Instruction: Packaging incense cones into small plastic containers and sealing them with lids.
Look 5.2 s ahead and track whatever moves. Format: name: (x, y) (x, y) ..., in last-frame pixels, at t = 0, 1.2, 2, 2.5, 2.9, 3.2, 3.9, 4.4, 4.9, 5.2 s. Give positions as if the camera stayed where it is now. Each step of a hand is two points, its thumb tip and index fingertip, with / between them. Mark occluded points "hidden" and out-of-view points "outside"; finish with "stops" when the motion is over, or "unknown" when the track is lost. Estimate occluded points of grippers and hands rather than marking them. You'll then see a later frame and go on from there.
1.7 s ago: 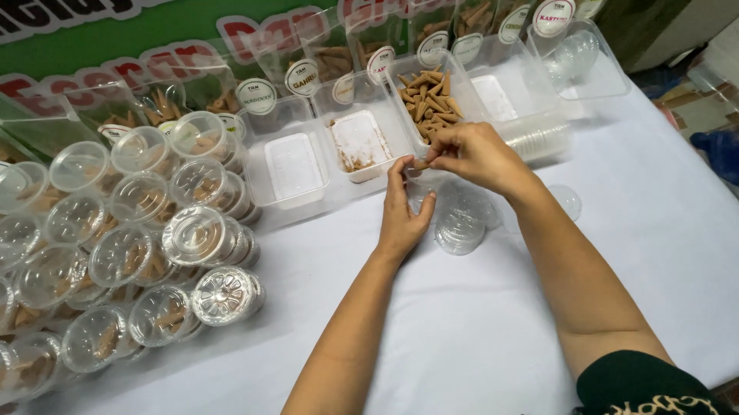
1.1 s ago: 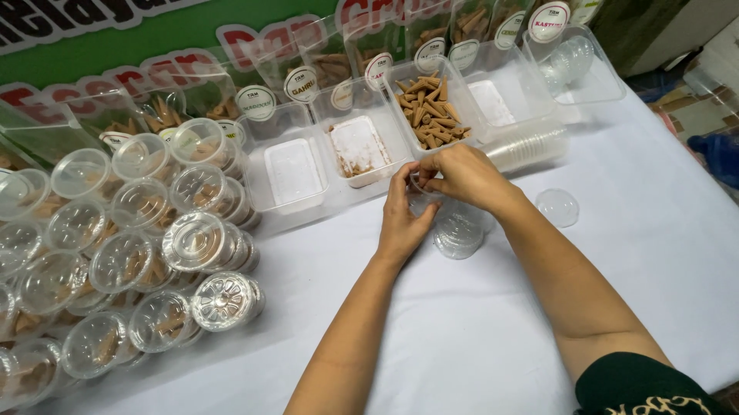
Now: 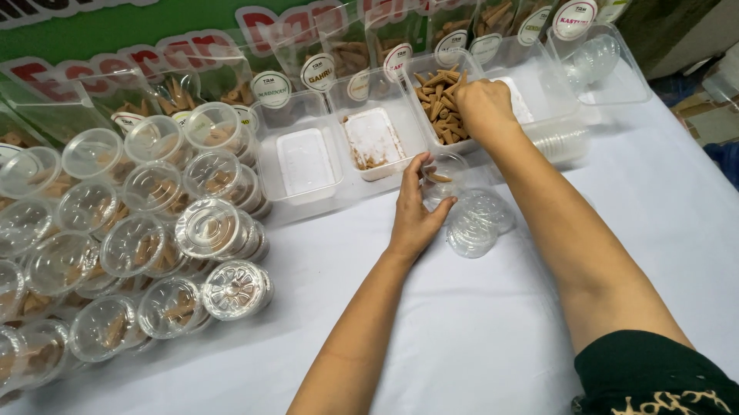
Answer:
brown incense cone: hidden hidden hidden hidden hidden (454, 103) (433, 177) (443, 180) stops
right hand: (476, 107)/(473, 108) (456, 187)/(454, 178) (482, 89)/(478, 93) (477, 101)/(469, 89) (464, 101)/(466, 104) (454, 106)/(454, 97) (446, 183)/(437, 177) (493, 97)/(485, 99) (458, 132)/(454, 124) (459, 137)/(456, 124)

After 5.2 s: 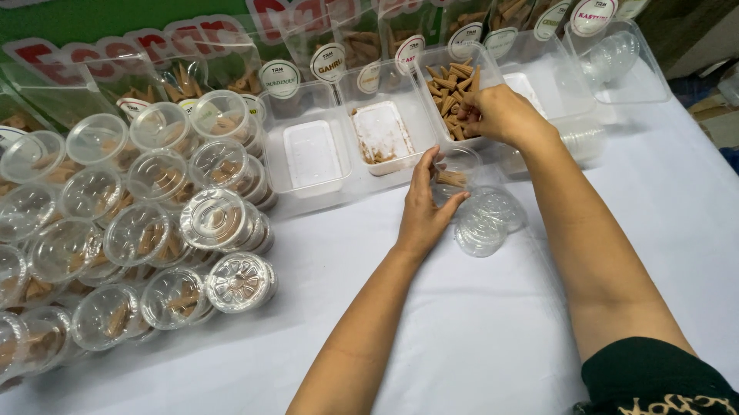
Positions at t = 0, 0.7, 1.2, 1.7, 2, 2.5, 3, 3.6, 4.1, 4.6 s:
small clear plastic cup: (454, 171) (452, 174) (450, 178) (446, 177) (434, 182) (396, 220) (432, 262) (444, 270) (448, 269) (445, 262)
clear round plastic lid: hidden hidden hidden hidden (468, 192) (462, 197) (445, 253) (455, 249) (456, 253) (448, 255)
brown incense cone: (466, 119) (456, 156) (446, 168) (446, 174) hidden hidden hidden hidden hidden hidden
left hand: (468, 193)/(435, 144) (465, 194)/(436, 144) (465, 195)/(441, 146) (460, 193)/(428, 148) (450, 197)/(414, 156) (416, 232)/(373, 197) (441, 276)/(408, 229) (453, 283)/(437, 239) (459, 289)/(451, 262) (456, 280)/(440, 267)
right hand: (469, 134)/(467, 120) (463, 162)/(455, 154) (460, 172)/(454, 161) (498, 171)/(491, 167) (488, 194)/(468, 182) (488, 198)/(487, 196) (471, 247)/(470, 249) (475, 232)/(476, 226) (470, 236)/(478, 225) (465, 237)/(469, 223)

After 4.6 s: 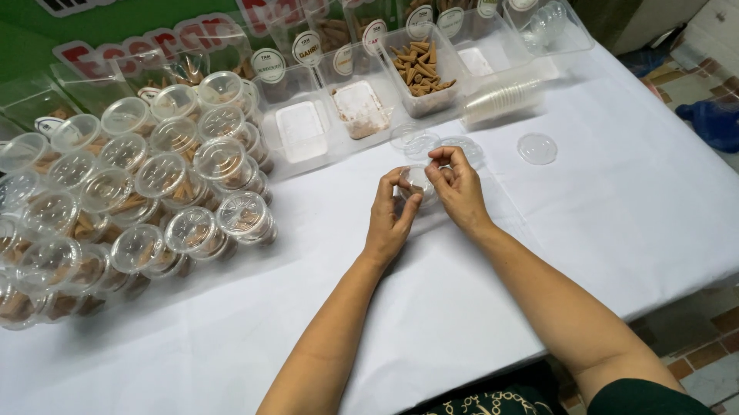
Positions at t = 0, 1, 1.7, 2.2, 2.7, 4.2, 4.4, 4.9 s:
small clear plastic cup: (415, 188) (399, 188) (403, 188) (404, 189) (405, 187) (405, 203) (406, 203) (410, 199)
clear round plastic lid: (416, 181) (399, 183) (403, 184) (404, 186) (405, 184) (405, 199) (406, 200) (410, 195)
left hand: (421, 195)/(409, 189) (383, 182)/(385, 163) (395, 183)/(379, 164) (395, 184)/(381, 168) (396, 184)/(380, 168) (390, 183)/(394, 186) (394, 182)/(396, 185) (401, 183)/(398, 181)
right hand: (430, 168)/(433, 156) (410, 184)/(409, 158) (417, 173)/(412, 153) (420, 172)/(418, 150) (422, 173)/(419, 149) (408, 187)/(400, 175) (406, 188)/(402, 180) (415, 176)/(408, 170)

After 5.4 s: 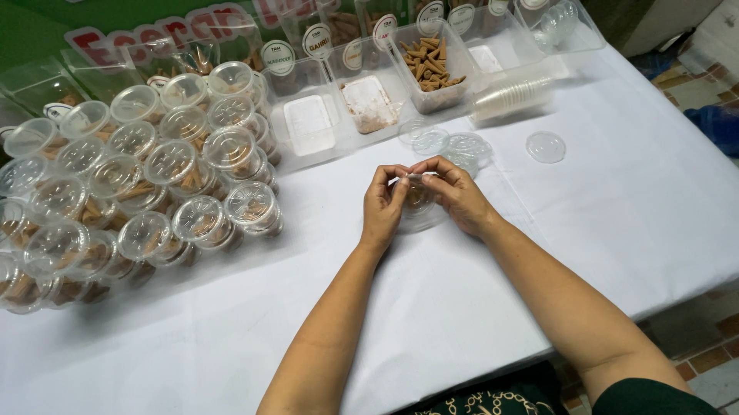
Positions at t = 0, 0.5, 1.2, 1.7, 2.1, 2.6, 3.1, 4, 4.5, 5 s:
small clear plastic cup: (417, 196) (418, 197) (418, 194) (418, 194) (418, 194) (419, 193) (420, 195) (417, 189) (407, 183) (410, 180)
clear round plastic lid: (417, 193) (418, 194) (418, 189) (418, 189) (418, 191) (419, 190) (420, 191) (417, 185) (407, 179) (410, 177)
left hand: (408, 179)/(408, 178) (417, 183)/(413, 178) (424, 189)/(413, 168) (425, 190)/(413, 169) (429, 193)/(418, 172) (430, 194)/(418, 173) (433, 196)/(421, 173) (423, 187)/(412, 164) (407, 177)/(395, 159) (405, 173)/(393, 154)
right hand: (420, 178)/(412, 171) (423, 179)/(422, 172) (430, 174)/(427, 166) (429, 176)/(426, 172) (427, 176)/(425, 171) (430, 180)/(426, 171) (430, 179)/(432, 156) (434, 170)/(430, 164) (429, 173)/(423, 154) (430, 169)/(421, 148)

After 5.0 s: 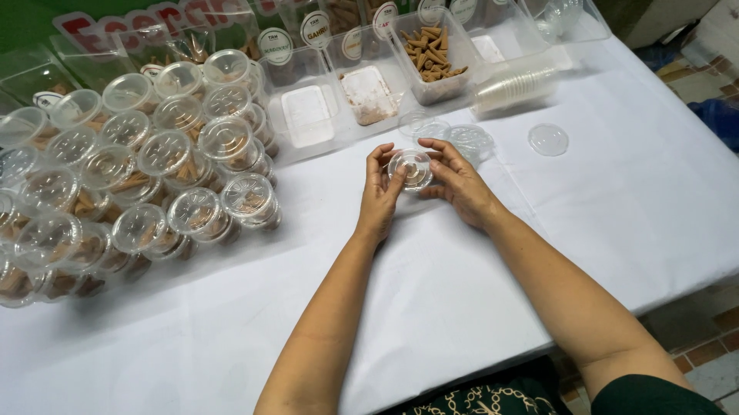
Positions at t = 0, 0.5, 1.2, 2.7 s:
left hand: (404, 166)/(392, 146) (383, 162)/(393, 145) (391, 165)/(397, 152) (390, 167)/(390, 152)

